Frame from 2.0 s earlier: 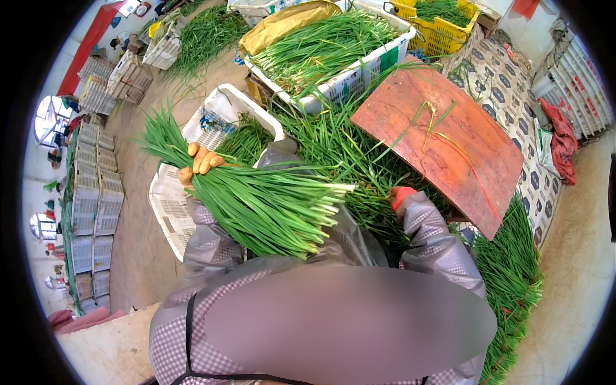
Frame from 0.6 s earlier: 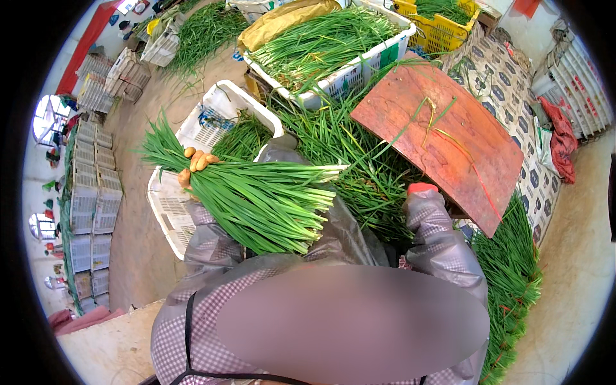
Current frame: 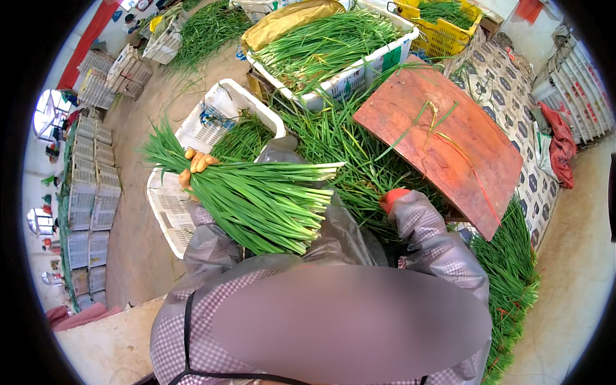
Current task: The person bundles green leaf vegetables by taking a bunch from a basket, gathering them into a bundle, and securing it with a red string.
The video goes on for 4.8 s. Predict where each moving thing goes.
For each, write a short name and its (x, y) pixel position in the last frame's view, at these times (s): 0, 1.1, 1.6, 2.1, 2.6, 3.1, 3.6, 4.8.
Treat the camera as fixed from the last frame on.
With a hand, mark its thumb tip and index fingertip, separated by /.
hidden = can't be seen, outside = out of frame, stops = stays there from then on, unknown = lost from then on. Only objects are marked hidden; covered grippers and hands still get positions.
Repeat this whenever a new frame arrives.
bunch of green chives: (250, 195) (252, 193) (255, 193) (259, 190) (258, 180) (259, 178) (261, 172) (264, 168)
left hand: (188, 173)/(190, 156) (192, 170)/(195, 151) (194, 168)/(198, 152) (199, 159)/(204, 145) (199, 151)/(202, 141) (199, 152)/(203, 143) (200, 151)/(205, 145) (201, 153)/(207, 148)
right hand: (369, 203)/(370, 200) (351, 167)/(347, 152) (325, 172)/(324, 167) (339, 180)/(334, 173) (324, 169)/(324, 177) (340, 191)/(332, 182) (372, 190)/(378, 184) (337, 168)/(336, 159)

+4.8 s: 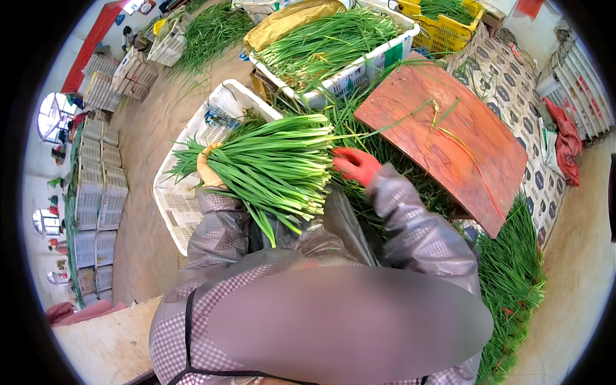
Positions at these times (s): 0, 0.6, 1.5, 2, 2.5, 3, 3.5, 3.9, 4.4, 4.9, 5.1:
bunch of green chives: (267, 166) (267, 157) (269, 155) (269, 154) (269, 152) (268, 154) (268, 152) stops
left hand: (205, 152)/(210, 147) (208, 153)/(218, 146) (211, 147)/(219, 145) (211, 149)/(218, 146) (211, 149)/(218, 145) (211, 147)/(219, 143) stops
right hand: (339, 164)/(338, 156) (354, 146)/(349, 148) (356, 119)/(351, 114) (352, 159)/(352, 162) (398, 172)/(404, 165) (329, 172)/(335, 170) (328, 150)/(328, 153) (368, 171)/(366, 160) (353, 163)/(349, 166) (333, 178)/(335, 165) (330, 158)/(330, 155)

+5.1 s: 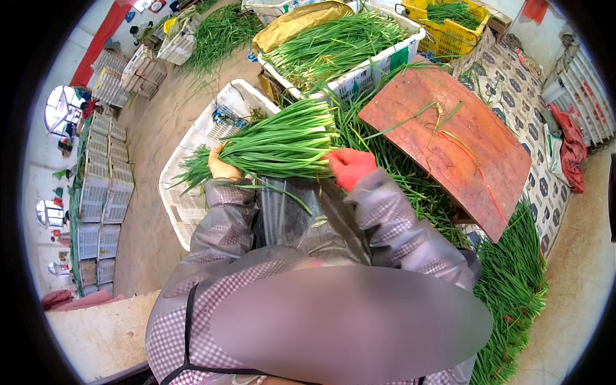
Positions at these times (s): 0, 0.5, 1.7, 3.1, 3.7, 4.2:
bunch of green chives: (272, 146) (276, 144) (269, 155) (265, 161) (259, 161) (256, 170)
left hand: (219, 147)/(229, 140) (220, 148)/(231, 142) (208, 154)/(216, 149) (204, 152)/(208, 144) (189, 147)/(191, 136) (185, 151)/(187, 139)
right hand: (332, 156)/(333, 154) (309, 185)/(308, 176) (360, 167)/(360, 169) (422, 193)/(424, 190) (347, 177)/(347, 187) (330, 169)/(328, 171)

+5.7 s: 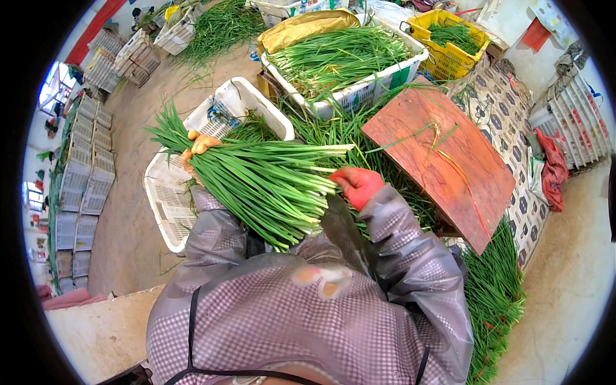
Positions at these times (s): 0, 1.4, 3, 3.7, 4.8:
bunch of green chives: (260, 180) (262, 180) (534, 137) (541, 187) (515, 192)
left hand: (190, 153)/(192, 137) (200, 143)/(204, 129) (543, 153)/(551, 145) (514, 185)/(509, 170) (487, 173)/(482, 174)
right hand: (339, 182)/(339, 174) (371, 181)/(370, 179) (526, 138)/(524, 129) (561, 187)/(564, 172) (540, 191)/(543, 170)

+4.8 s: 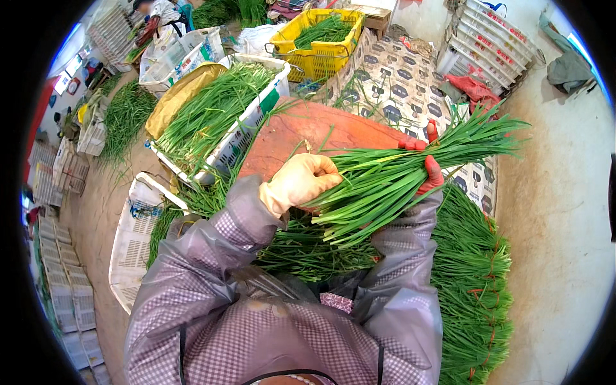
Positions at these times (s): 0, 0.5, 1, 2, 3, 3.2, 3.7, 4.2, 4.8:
bunch of green chives: (399, 175) (406, 190) (407, 185) (375, 169) (366, 157) (368, 156) (366, 147) (366, 155) (369, 153)
left hand: (341, 179)/(338, 182) (275, 234)/(280, 236) (296, 201)/(302, 192) (331, 165)/(325, 164) (367, 196)/(335, 151) (367, 197)/(334, 151) (367, 197)/(337, 155) (366, 197)/(337, 154) (374, 200)/(384, 173)
right hand: (430, 158)/(431, 128) (449, 169)/(442, 146) (426, 155)/(415, 139) (385, 142)/(377, 129) (390, 144)/(400, 136) (409, 163)/(410, 166) (367, 157)/(367, 152) (390, 145)/(394, 147) (398, 135)/(396, 138)

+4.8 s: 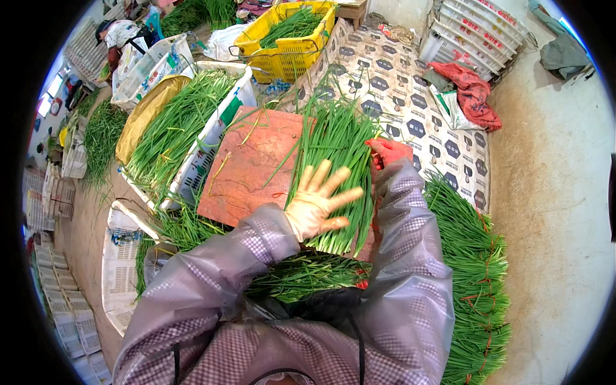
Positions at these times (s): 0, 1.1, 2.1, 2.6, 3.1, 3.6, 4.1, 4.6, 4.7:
bunch of green chives: (337, 168) (329, 167) (333, 173) (331, 173) (331, 174) (328, 177) (324, 173) stops
left hand: (344, 225)/(354, 194) (343, 238)/(353, 225) (319, 216)/(322, 191) (299, 203)/(296, 173) (304, 205)/(294, 173) (297, 199)/(300, 177) (238, 282)/(241, 280) (261, 212)/(264, 210) (270, 205)/(274, 201)
right hand: (372, 142)/(370, 145) (341, 152)/(347, 140) (337, 140)/(339, 135) (332, 169)/(328, 154) (332, 165)/(331, 161) (331, 153)/(327, 154) (312, 202)/(307, 191) (331, 213)/(326, 207) (332, 240)/(326, 229)

